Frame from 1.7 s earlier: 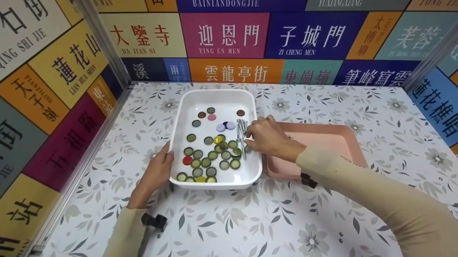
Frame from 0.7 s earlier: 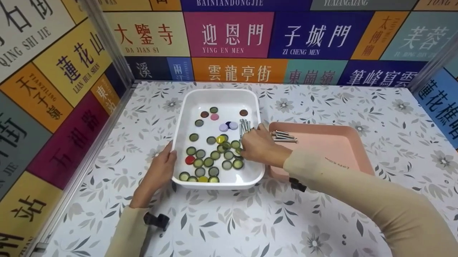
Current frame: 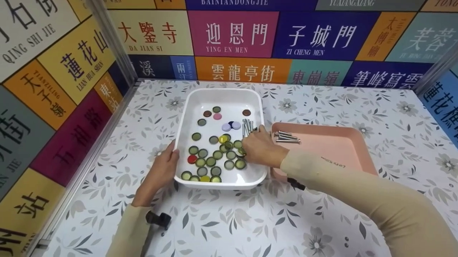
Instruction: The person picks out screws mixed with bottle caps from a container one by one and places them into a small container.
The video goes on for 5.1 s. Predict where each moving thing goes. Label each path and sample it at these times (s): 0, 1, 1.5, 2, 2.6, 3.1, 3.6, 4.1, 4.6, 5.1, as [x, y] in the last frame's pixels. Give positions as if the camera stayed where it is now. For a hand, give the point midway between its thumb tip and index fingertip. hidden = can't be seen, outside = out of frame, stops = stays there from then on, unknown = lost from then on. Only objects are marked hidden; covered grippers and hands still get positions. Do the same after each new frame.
right hand: [254, 152] [253, 153] [248, 155] [248, 153] [248, 148] [249, 142] [248, 142] [256, 136] [262, 130] [268, 129]

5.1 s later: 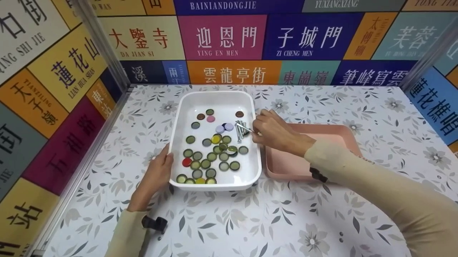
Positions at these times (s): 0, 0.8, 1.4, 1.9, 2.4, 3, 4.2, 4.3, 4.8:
long silver screw: [245, 128] [262, 133] [276, 137] [279, 147] [280, 147] [279, 146] stops
right hand: [260, 129] [273, 131] [291, 139] [292, 145] [293, 140] [295, 139] [282, 126] [279, 123] [265, 113]

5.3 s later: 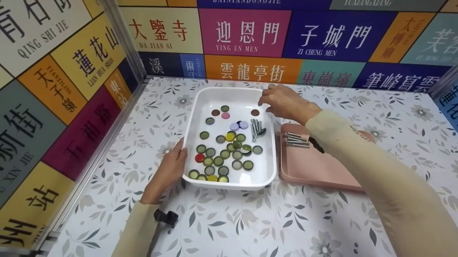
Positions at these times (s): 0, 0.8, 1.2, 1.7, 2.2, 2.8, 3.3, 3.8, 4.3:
right hand: [267, 106] [254, 109] [251, 109] [251, 113] [255, 115] stops

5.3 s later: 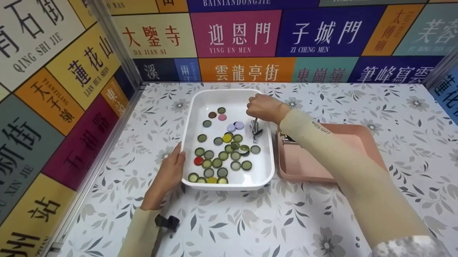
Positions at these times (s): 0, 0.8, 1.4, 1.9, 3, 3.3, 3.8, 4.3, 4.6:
long silver screw: [255, 124] [259, 121] [265, 125] [272, 128] [295, 143] stops
right hand: [259, 110] [265, 110] [280, 121] [287, 122] [312, 135] [314, 141] [314, 144] [312, 143] [310, 141]

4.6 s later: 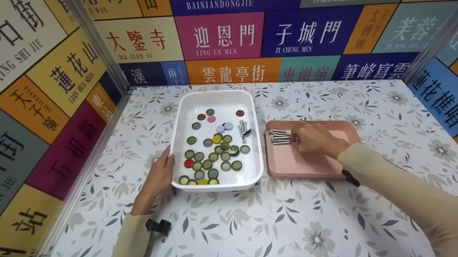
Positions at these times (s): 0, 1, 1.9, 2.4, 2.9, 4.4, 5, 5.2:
right hand: [298, 138] [278, 131] [258, 126] [251, 126] [249, 129] [245, 128] [242, 123] [242, 121]

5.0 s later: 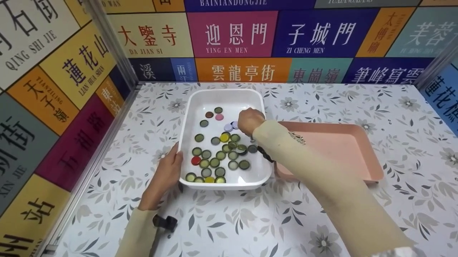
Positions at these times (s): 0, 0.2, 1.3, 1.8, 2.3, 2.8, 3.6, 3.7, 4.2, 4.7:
long silver screw: hidden hidden hidden hidden hidden [235, 124] [249, 121] [249, 120] [248, 119] [258, 123]
right hand: [251, 123] [250, 121] [248, 126] [248, 127] [250, 124] [249, 121] [257, 116] [259, 117] [265, 117] [275, 121]

